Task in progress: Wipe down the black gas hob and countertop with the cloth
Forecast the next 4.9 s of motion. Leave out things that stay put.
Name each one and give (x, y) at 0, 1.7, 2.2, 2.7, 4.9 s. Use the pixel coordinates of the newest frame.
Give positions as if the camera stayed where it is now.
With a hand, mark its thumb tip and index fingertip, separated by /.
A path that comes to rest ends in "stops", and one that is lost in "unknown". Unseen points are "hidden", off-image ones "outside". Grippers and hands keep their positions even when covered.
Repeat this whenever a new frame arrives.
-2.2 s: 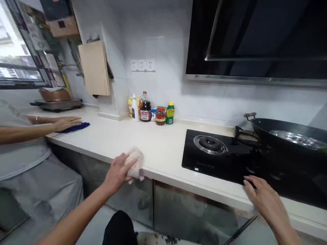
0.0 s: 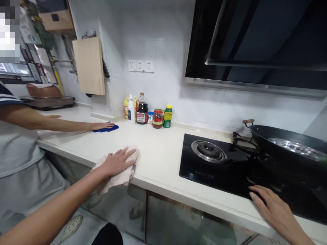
pale pink cloth: (118, 170) (151, 137) (175, 136) (171, 158) (125, 149)
left hand: (133, 160)/(135, 150) (161, 130)/(154, 129) (184, 132)/(180, 130) (180, 158)/(181, 150) (137, 140)/(133, 137)

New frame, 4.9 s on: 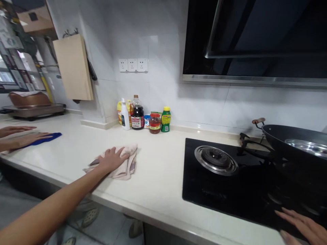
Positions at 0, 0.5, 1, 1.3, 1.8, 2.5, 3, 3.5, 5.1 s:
pale pink cloth: (117, 163) (163, 144) (187, 144) (186, 156) (228, 210) (187, 183) (181, 148) (219, 144) (233, 173)
left hand: (130, 151)/(127, 146) (169, 136)/(166, 136) (197, 143)/(195, 139) (200, 156)/(196, 151) (263, 244)/(251, 209) (175, 152)/(176, 150) (175, 157)/(177, 152) (178, 167)/(178, 162) (176, 159)/(176, 162)

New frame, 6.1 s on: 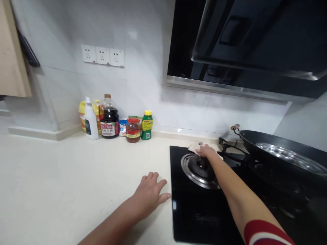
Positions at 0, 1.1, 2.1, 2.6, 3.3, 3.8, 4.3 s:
pale pink cloth: (202, 149) (227, 198) (256, 182) (232, 176) (250, 182) (229, 174) (246, 220)
left hand: (168, 194)/(166, 186) (161, 172)/(160, 175) (163, 179)/(161, 179) (163, 179)/(161, 178) (164, 181)/(162, 181) (164, 181)/(162, 180) (161, 179)/(160, 177)
right hand: (191, 151)/(195, 147) (237, 214)/(222, 198) (255, 184)/(256, 174) (232, 176)/(232, 168) (250, 178)/(252, 175) (225, 177)/(227, 167) (257, 240)/(253, 229)

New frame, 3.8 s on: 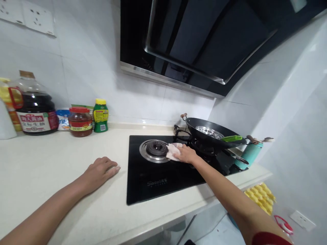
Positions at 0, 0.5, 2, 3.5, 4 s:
pale pink cloth: (176, 152) (181, 177) (224, 172) (180, 211) (156, 225)
left hand: (119, 168)/(118, 168) (117, 167)/(117, 167) (119, 168)/(118, 166) (205, 235)/(199, 205) (175, 242)/(173, 211)
right hand: (173, 154)/(176, 147) (186, 186)/(185, 181) (219, 170)/(220, 164) (198, 175)/(190, 174) (194, 179)/(188, 179)

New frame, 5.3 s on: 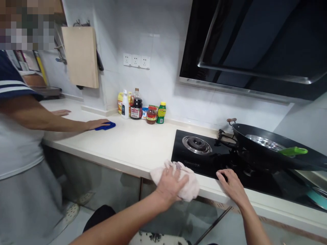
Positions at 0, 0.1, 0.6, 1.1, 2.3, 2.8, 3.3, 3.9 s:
pale pink cloth: (176, 180) (185, 183) (131, 167) (114, 163) (128, 148) (148, 135) (170, 132) (161, 159)
left hand: (182, 197)/(186, 176) (193, 198)/(196, 178) (137, 174)/(143, 165) (127, 163)/(126, 152) (134, 142)/(135, 140) (156, 132)/(151, 126) (177, 131)/(174, 127) (171, 160)/(171, 150)
right hand: (218, 174)/(217, 174) (218, 174)/(218, 174) (219, 176)/(218, 174) (218, 176)/(218, 174) (229, 182)/(228, 176) unknown

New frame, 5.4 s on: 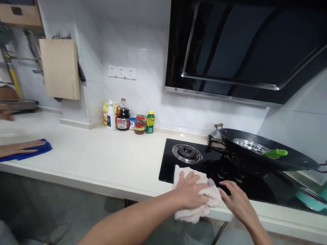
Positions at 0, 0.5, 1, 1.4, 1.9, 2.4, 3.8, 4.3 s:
pale pink cloth: (196, 195) (176, 188) (170, 186) (208, 191) (204, 188) (231, 195) (205, 166) (205, 152)
left hand: (211, 200)/(209, 186) (183, 191)/(187, 178) (178, 188)/(185, 176) (223, 196)/(219, 178) (168, 172)/(172, 167) (145, 171)/(146, 168) (164, 157)/(165, 154) (165, 162)/(166, 159)
right hand: (220, 190)/(219, 184) (221, 190)/(219, 184) (224, 186)/(219, 183) (230, 184)/(224, 180) (192, 191)/(192, 179) (226, 193)/(225, 189) (200, 163)/(201, 161) (197, 150)/(198, 148)

